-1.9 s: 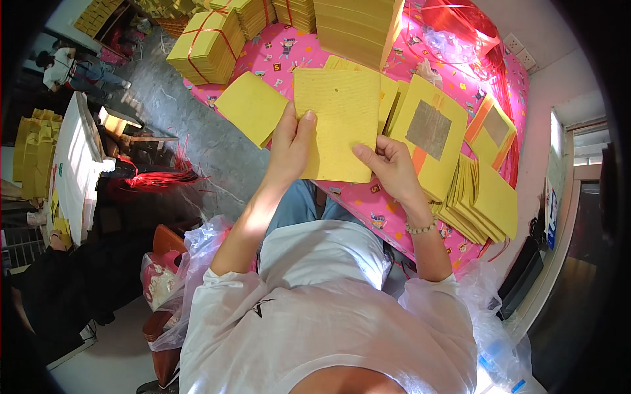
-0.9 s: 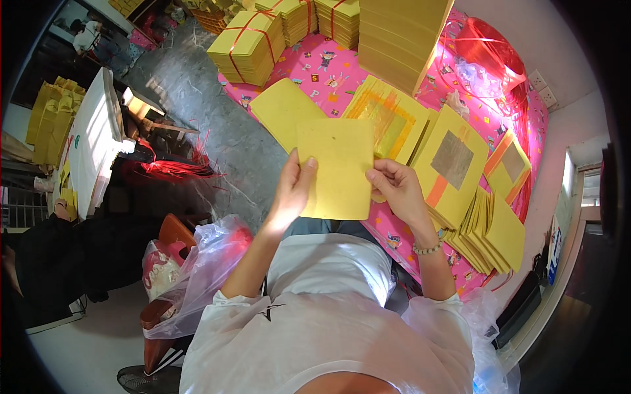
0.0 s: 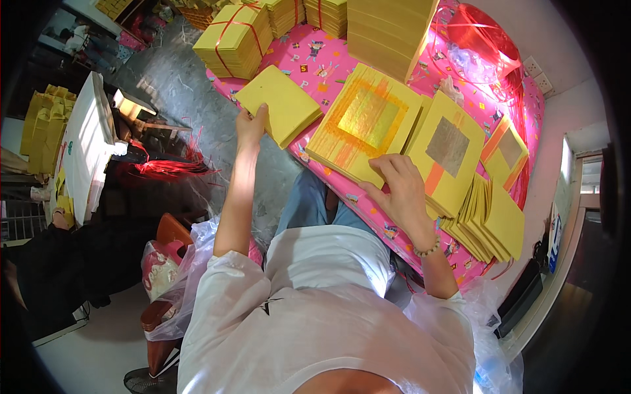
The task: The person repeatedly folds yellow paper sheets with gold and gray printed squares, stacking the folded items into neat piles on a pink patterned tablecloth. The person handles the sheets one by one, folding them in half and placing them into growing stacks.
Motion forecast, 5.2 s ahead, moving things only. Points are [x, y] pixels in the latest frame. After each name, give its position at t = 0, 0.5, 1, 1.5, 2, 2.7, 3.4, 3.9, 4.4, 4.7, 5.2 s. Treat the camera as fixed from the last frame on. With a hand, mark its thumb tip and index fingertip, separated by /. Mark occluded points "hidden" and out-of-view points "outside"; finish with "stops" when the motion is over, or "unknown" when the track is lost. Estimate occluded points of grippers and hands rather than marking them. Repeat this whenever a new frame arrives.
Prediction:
yellow paper sheets with gold square: [366, 120] [366, 120] [369, 120] [369, 120] [381, 102] [368, 121] [380, 129] stops
left hand: [264, 104]/[264, 103] [260, 104]/[239, 95] [330, 161]/[329, 146] [330, 163]/[328, 145] [340, 128]/[344, 118] [329, 130]/[336, 118] [369, 132]/[364, 103] [358, 110]/[367, 116] [358, 111]/[365, 111] [356, 125]/[356, 112] [364, 120]/[366, 107]
right hand: [369, 185]/[378, 165] [369, 185]/[376, 167] [375, 173]/[379, 173] [375, 171]/[379, 172] [382, 143]/[423, 108] [363, 148]/[410, 89] [386, 136]/[390, 113] [398, 133]/[394, 117] [393, 134]/[401, 111] [381, 147]/[395, 120] [386, 139]/[387, 121]

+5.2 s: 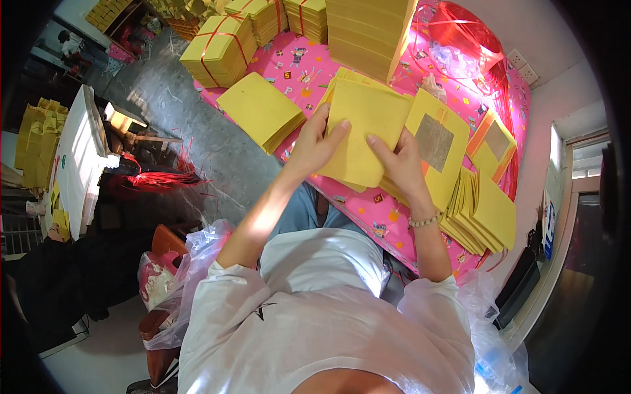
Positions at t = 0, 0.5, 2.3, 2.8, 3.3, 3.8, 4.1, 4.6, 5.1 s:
yellow paper sheets with gold square: [362, 133] [362, 138] [378, 153] [370, 148] [368, 145] [367, 144] [368, 148] [359, 163] [352, 170]
left hand: [347, 121]/[349, 108] [357, 118]/[359, 114] [355, 149]/[350, 137] [355, 131]/[355, 110] [357, 123]/[361, 117] [356, 127]/[360, 112] [351, 133]/[354, 114] [342, 146]/[344, 130] [332, 153]/[337, 139]
right hand: [369, 138]/[370, 121] [376, 132]/[371, 122] [382, 165]/[383, 142] [386, 144]/[383, 130] [385, 133]/[379, 127] [382, 137]/[378, 126] [390, 135]/[382, 126] [396, 132]/[387, 135] [380, 166]/[374, 170]

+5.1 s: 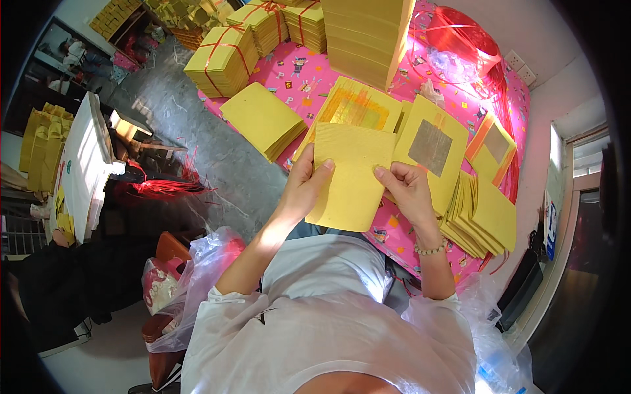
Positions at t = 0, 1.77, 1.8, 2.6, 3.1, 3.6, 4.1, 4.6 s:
yellow paper sheets with gold square: [350, 176] [260, 116] [262, 117] [272, 112] stops
left hand: [331, 160]/[335, 146] [244, 115]/[242, 110] [247, 116]/[244, 111] [259, 117]/[240, 108] [291, 140]/[285, 122] [320, 178]/[321, 159] [322, 167]/[320, 158] [320, 159]/[320, 156]
right hand: [377, 171]/[372, 176] [366, 174]/[369, 158] [367, 175]/[371, 158] [356, 194]/[361, 173] [358, 192]/[362, 172] [357, 190]/[362, 173] [357, 172]/[364, 164] [360, 167]/[365, 162]

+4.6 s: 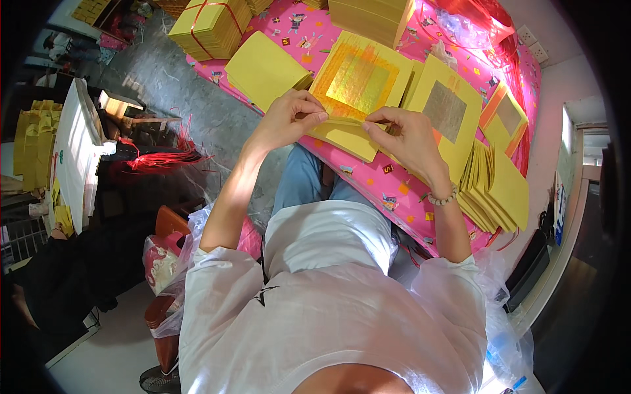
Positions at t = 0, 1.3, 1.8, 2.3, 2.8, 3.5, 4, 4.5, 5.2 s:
yellow paper sheets with gold square: [358, 84] [355, 53] [357, 90] [365, 84] [366, 106] [374, 101] [382, 107] [390, 117] [371, 124]
left hand: [324, 119]/[324, 116] [308, 84]/[310, 75] [316, 101]/[322, 89] [341, 87]/[336, 63] [352, 103]/[347, 77] [347, 72]/[362, 76] [365, 89]/[366, 74] [367, 109]/[361, 94] [348, 107]/[349, 94]
right hand: [369, 128]/[374, 123] [377, 93]/[416, 57] [355, 118]/[399, 53] [361, 119]/[368, 83] [369, 126]/[372, 88] [386, 100]/[383, 87] [384, 115]/[396, 84] [387, 135]/[400, 99] [393, 115]/[386, 98]

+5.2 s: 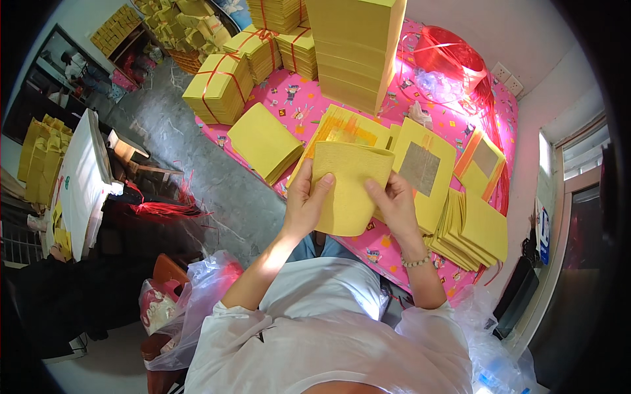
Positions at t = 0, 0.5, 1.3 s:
yellow paper sheets with gold square: [350, 189] [343, 197] [330, 194]
left hand: [331, 175]/[332, 164] [328, 185]/[328, 175] [319, 180]/[318, 162]
right hand: [369, 179]/[363, 165] [373, 172]/[368, 168] [353, 188]/[350, 191]

